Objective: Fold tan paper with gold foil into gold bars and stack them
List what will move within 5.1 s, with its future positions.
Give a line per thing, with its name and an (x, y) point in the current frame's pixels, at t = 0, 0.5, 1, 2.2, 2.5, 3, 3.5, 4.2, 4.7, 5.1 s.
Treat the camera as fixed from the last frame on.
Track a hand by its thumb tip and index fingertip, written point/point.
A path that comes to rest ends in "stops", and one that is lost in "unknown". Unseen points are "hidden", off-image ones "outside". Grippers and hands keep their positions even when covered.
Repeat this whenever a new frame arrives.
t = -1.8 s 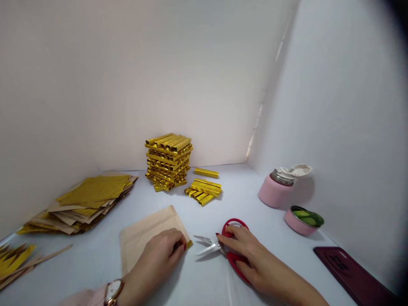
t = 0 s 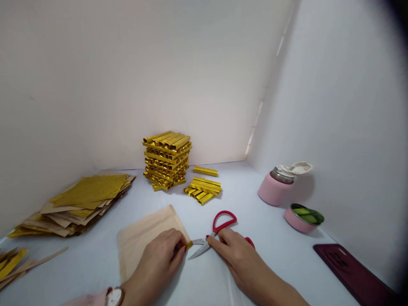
left hand: (183, 246)/(186, 250) (191, 284)/(197, 245) (193, 282)/(197, 243) (190, 280)/(196, 242) (192, 278)/(196, 241) (191, 276)/(195, 240) (192, 277)/(196, 239) (176, 256)/(192, 247) (180, 270)/(191, 241) (175, 257)/(190, 242)
right hand: (222, 251)/(205, 240) (221, 251)/(205, 241) (231, 255)/(211, 245) (224, 254)/(207, 243) (222, 256)/(206, 244) (221, 259)/(206, 245) (220, 257)/(206, 246) (217, 257)/(206, 247) (218, 256)/(203, 243) (215, 255)/(203, 246)

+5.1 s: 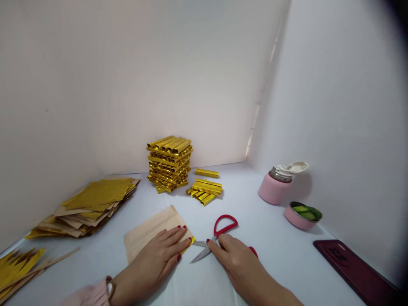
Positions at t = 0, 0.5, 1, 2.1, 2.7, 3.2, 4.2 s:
red-handled scissors: (214, 241) (215, 241) (214, 243) (219, 239) (208, 244) (206, 245) (204, 247)
right hand: (217, 252)/(206, 243) (220, 254)/(207, 245) (219, 256)/(206, 246) (226, 250)/(211, 238) (215, 258)/(200, 246) (214, 259)/(198, 248) (211, 262)/(196, 252)

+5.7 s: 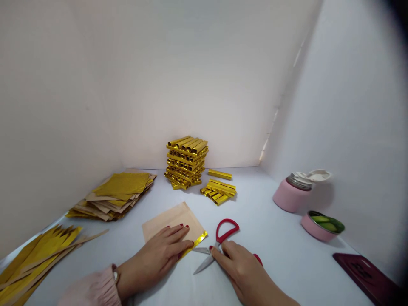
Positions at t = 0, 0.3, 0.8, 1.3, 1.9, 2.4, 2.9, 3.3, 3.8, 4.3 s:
left hand: (181, 252)/(196, 243) (182, 251)/(196, 243) (181, 251)/(196, 244) (177, 256)/(193, 251) (177, 252)/(195, 243) (166, 257)/(193, 242) (176, 250)/(194, 242) stops

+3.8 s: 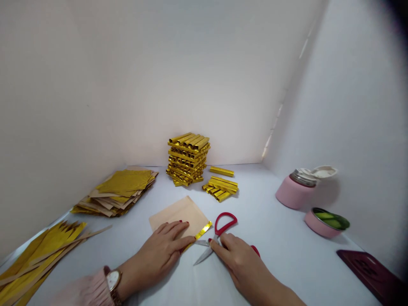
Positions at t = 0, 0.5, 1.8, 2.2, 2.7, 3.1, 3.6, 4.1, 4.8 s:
red-handled scissors: (215, 240) (214, 241) (213, 244) (210, 245) (208, 245) (207, 247) (207, 249) (203, 249) (202, 252)
narrow gold foil strip: (194, 239) (194, 239) (192, 242) (191, 243) (191, 242) (192, 242) (189, 243) stops
left hand: (178, 247)/(197, 239) (179, 247)/(197, 239) (173, 250)/(193, 246) (173, 255)/(194, 246) (172, 255)/(194, 245) (172, 256)/(193, 245) (167, 262)/(186, 252) stops
right hand: (225, 254)/(208, 242) (224, 256)/(208, 245) (222, 260)/(205, 249) (220, 261)/(203, 250) (220, 263)/(201, 250) (218, 266)/(200, 252) (216, 264)/(199, 254) (211, 267)/(194, 253) (212, 269)/(195, 259)

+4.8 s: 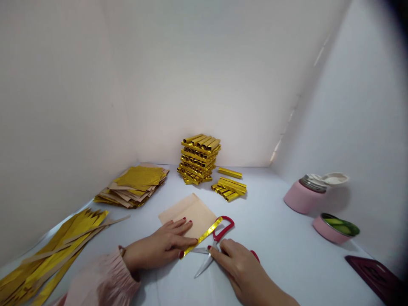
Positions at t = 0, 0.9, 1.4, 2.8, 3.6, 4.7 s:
right hand: (225, 262)/(208, 251) (225, 265)/(206, 253) (224, 265)/(206, 254) (219, 273)/(203, 259) (228, 267)/(210, 254) (224, 268)/(206, 255)

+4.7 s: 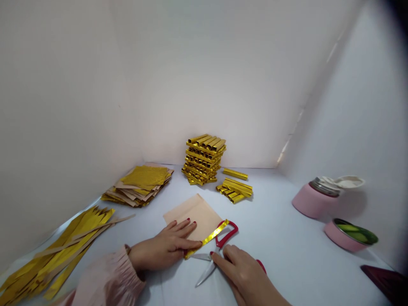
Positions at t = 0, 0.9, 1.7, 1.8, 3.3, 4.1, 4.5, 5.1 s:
red-handled scissors: (217, 252) (218, 251) (272, 224) (289, 229) (304, 241) stops
tan paper sheet: (194, 219) (194, 220) (195, 220) (193, 219) (198, 225) (206, 231) stops
narrow gold foil strip: (208, 239) (208, 239) (205, 238) (205, 238) (150, 221) (112, 223) stops
left hand: (184, 251)/(205, 243) (186, 251)/(205, 243) (185, 249)/(204, 232) (185, 250)/(203, 231) (146, 228)/(150, 231) (204, 254)/(205, 259) (206, 263)/(206, 256) (197, 253)/(202, 261)
right hand: (228, 272)/(210, 257) (231, 273)/(211, 256) (274, 237)/(261, 224) (291, 235)/(280, 224) (229, 234)/(220, 227) (235, 256)/(227, 247) (229, 261)/(219, 251) (231, 254)/(227, 263)

